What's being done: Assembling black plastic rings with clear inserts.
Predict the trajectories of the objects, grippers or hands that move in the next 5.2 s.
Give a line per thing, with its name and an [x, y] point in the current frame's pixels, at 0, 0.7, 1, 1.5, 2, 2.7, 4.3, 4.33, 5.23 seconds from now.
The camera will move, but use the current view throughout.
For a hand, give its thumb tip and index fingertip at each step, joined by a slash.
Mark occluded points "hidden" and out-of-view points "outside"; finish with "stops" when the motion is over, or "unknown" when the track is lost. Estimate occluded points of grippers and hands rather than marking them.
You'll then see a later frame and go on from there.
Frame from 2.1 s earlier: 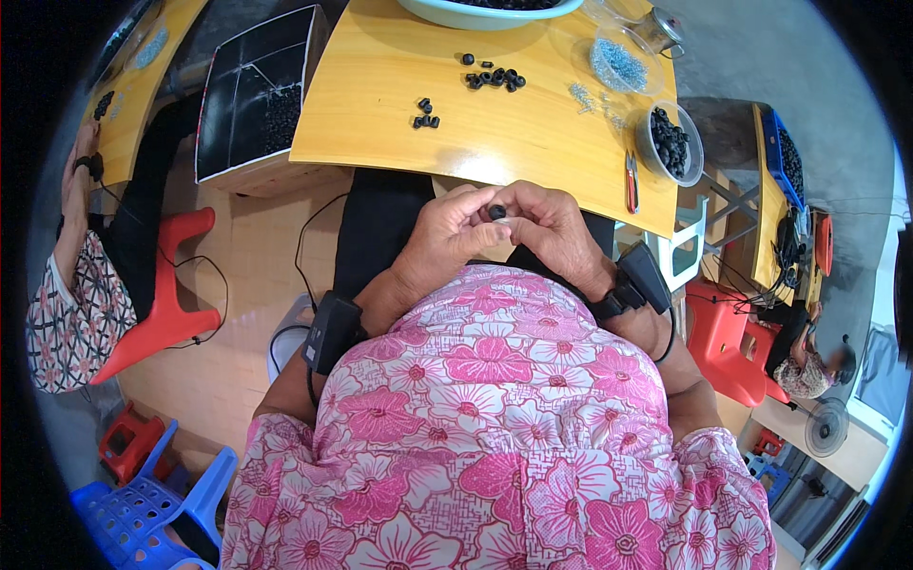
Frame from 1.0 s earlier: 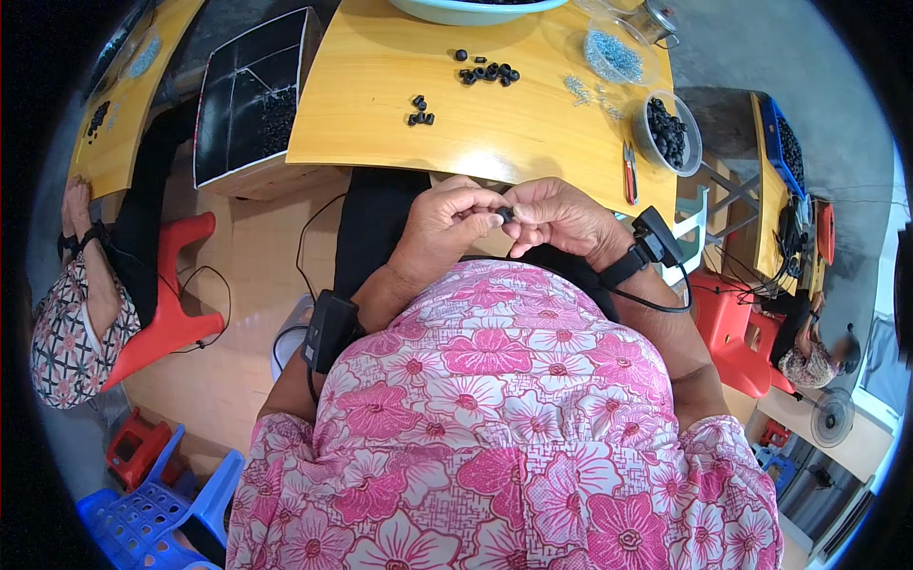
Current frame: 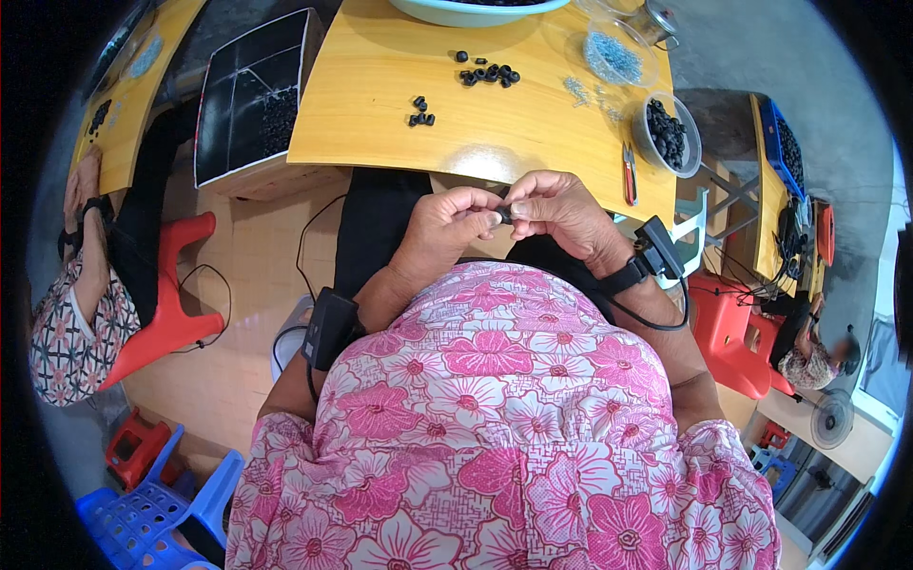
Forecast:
black plastic ring: [505, 214] [502, 209] [501, 208] [500, 209] [495, 202] [499, 204] [667, 126] [658, 123] hidden
left hand: [493, 217]/[501, 207] [492, 212]/[499, 201] [493, 213]/[499, 201] [492, 214]/[497, 204] [492, 210]/[496, 193] [506, 224]/[509, 187] [485, 218]/[496, 189] [486, 217]/[497, 189] [480, 211]/[487, 182]
right hand: [514, 203]/[508, 202] [511, 202]/[506, 201] [514, 199]/[504, 200] [512, 200]/[498, 210] [512, 195]/[493, 208] [504, 214]/[498, 197] [665, 135]/[673, 128] [655, 133]/[662, 127] [485, 92]/[479, 81]

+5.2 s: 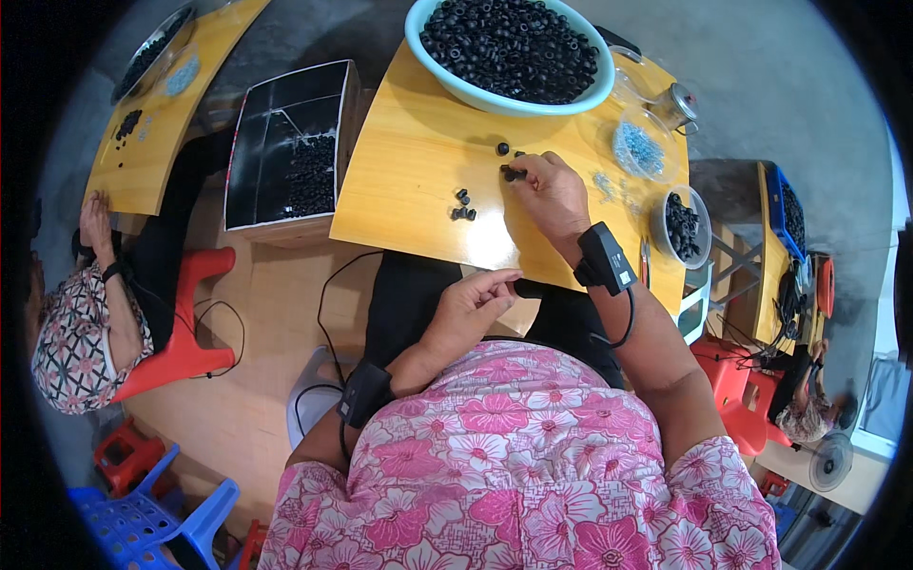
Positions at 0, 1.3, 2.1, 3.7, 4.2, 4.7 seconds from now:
black plastic ring: [511, 175] [510, 250] [499, 268] [513, 285] stops
left hand: [508, 300]/[516, 272] [504, 270]/[500, 243] [495, 270]/[498, 266] [505, 286]/[509, 283] stops
right hand: [519, 183]/[514, 170] [513, 259]/[517, 243] [535, 261]/[540, 250] [595, 211]/[601, 211] [604, 210]/[604, 208] [606, 213]/[606, 206]

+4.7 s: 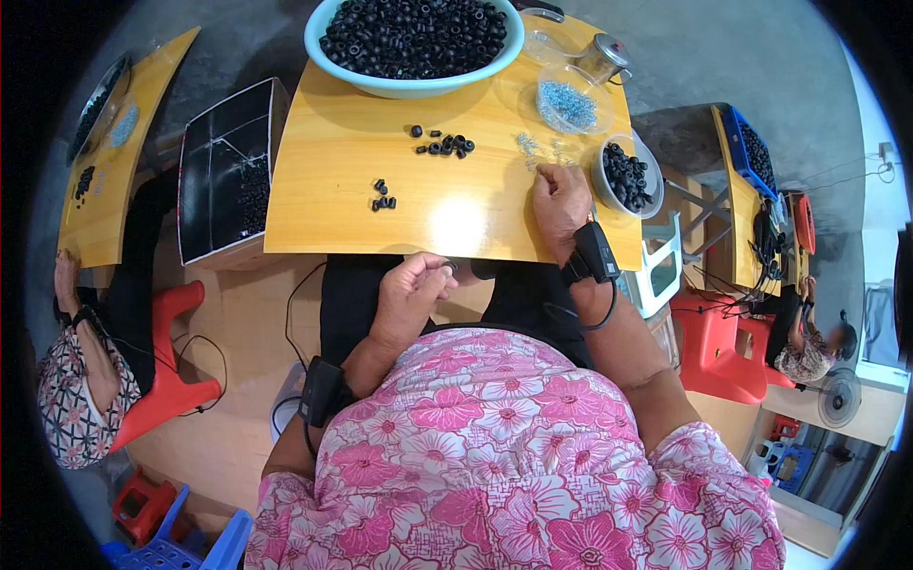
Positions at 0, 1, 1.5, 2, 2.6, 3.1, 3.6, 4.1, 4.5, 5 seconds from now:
black plastic ring: [454, 266] [458, 269] [460, 269] [464, 267] [461, 208] hidden hidden hidden hidden hidden
small clump of clear inserts: [534, 167] [528, 177] [530, 174] [522, 182] [506, 191] stops
left hand: [445, 270]/[451, 267] [452, 274]/[456, 269] [451, 274]/[456, 268] [457, 271]/[466, 266] [493, 210]/[493, 189] [501, 201]/[501, 185] [498, 199]/[495, 191] stops
right hand: [545, 177]/[544, 171] [540, 182]/[539, 177] [539, 180]/[541, 175] [530, 195]/[529, 191] [523, 194]/[523, 189] stops

